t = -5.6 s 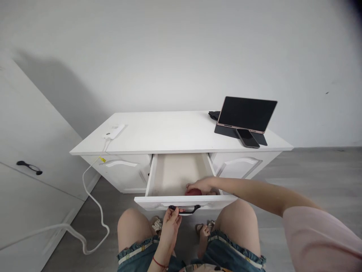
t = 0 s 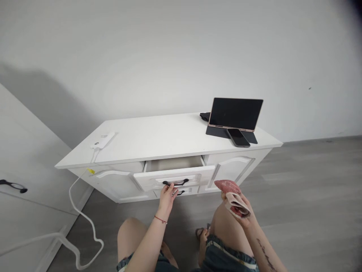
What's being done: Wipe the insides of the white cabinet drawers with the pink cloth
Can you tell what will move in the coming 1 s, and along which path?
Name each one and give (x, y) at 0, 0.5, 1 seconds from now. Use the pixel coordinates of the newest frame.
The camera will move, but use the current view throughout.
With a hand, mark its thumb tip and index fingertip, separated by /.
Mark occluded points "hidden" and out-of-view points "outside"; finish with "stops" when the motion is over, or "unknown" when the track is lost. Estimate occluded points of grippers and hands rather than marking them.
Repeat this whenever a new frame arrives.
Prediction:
white drawer with black handle: (175, 175) (174, 166) (174, 167)
left hand: (174, 183)/(171, 186) (174, 169)/(170, 174) (172, 174)/(170, 175)
right hand: (234, 191)/(231, 188) (230, 199)/(229, 202) (231, 200)/(229, 201)

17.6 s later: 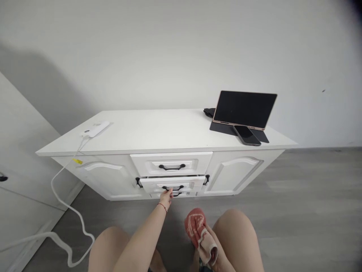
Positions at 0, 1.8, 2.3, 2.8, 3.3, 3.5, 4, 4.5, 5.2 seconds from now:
pink patterned cloth: hidden (196, 241) outside outside outside outside outside outside outside
left hand: (173, 188)/(171, 192) (177, 256)/(174, 247) (175, 270)/(179, 254) outside/(162, 260) outside/(167, 250) outside/(166, 246) outside/(168, 252) outside/(157, 244) outside/(156, 243)

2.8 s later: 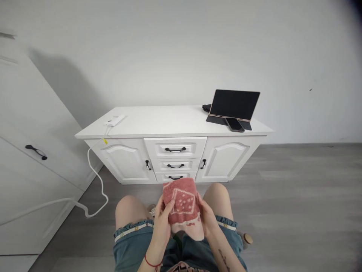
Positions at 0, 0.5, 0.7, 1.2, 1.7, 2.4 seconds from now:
left hand: (173, 199)/(170, 193) (176, 201)/(173, 189) (173, 198)/(172, 189) (176, 202)/(174, 192) (178, 204)/(166, 190) (172, 198)/(166, 188)
right hand: (196, 198)/(192, 188) (198, 195)/(198, 183) (198, 193)/(196, 184) (193, 198)/(194, 186) (197, 191)/(190, 192) (177, 210)/(175, 200)

